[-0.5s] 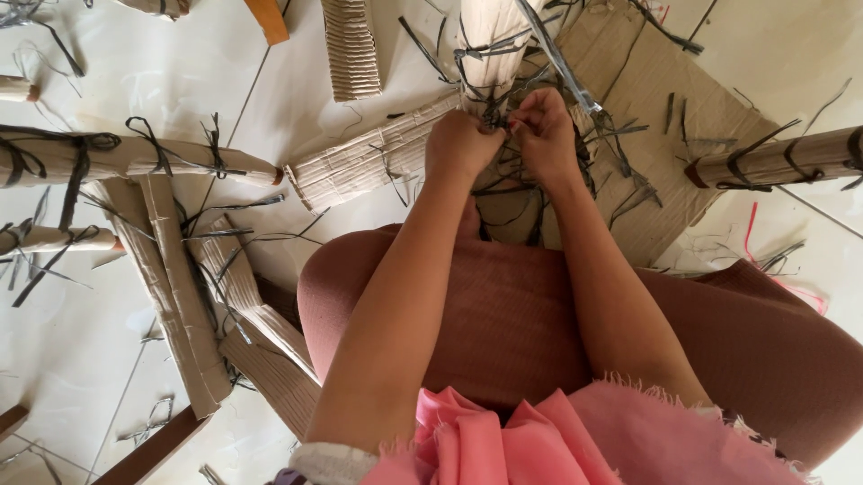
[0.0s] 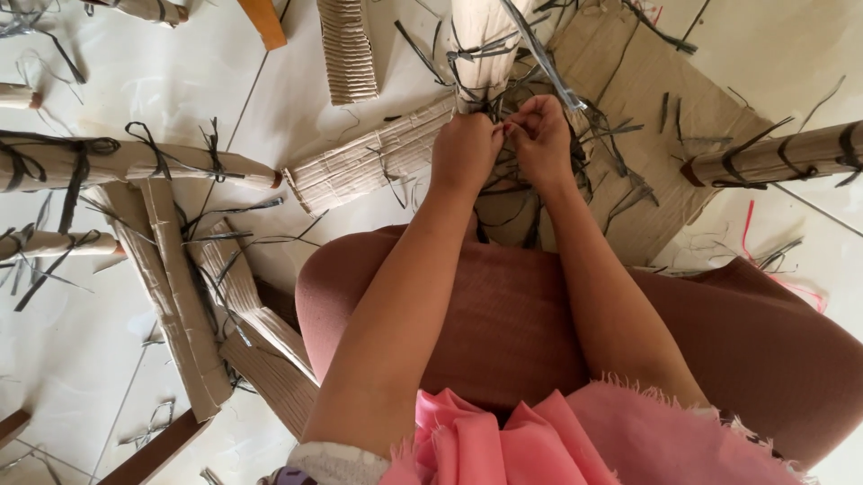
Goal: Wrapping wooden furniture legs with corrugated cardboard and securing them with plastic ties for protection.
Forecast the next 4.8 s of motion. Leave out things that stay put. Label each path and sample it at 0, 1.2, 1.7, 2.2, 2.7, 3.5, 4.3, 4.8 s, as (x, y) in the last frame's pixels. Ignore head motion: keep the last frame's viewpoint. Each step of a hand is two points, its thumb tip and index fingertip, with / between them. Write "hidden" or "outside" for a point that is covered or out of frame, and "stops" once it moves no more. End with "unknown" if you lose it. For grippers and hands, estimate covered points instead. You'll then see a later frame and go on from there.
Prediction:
round wooden chair: (485, 40) (485, 40) (485, 40) (485, 40) (485, 40) outside outside outside
black-handled scissors: hidden hidden (559, 112) (556, 140) stops
left hand: (495, 125)/(484, 145) (480, 140)/(479, 158) (499, 196)/(499, 188) (544, 283)/(532, 273) (499, 188)/(478, 156) (528, 42)/(495, 3) outside outside
right hand: (512, 124)/(521, 110) (533, 108)/(545, 95) (577, 123)/(588, 107) (619, 178)/(610, 175) (557, 209)/(553, 192) (460, 102)/(488, 52) (577, 97)/(603, 67) (605, 104)/(616, 69)

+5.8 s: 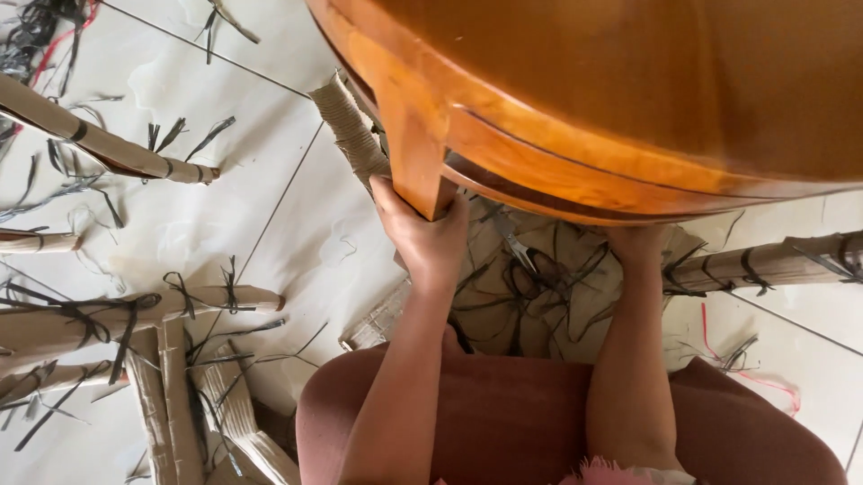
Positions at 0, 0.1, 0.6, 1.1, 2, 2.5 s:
round wooden chair: (607, 94) (620, 95) (585, 102) (551, 98) (509, 86) (492, 78)
left hand: (449, 198)/(405, 182) (454, 205)/(415, 186) (469, 217)/(420, 198) (467, 229)/(408, 205) (476, 230)/(414, 212) (480, 232)/(411, 214)
right hand: (591, 238)/(610, 209) (589, 241)/(608, 213) (607, 260)/(629, 238) (609, 258)/(632, 238) (588, 196)/(617, 178) (596, 194)/(636, 183)

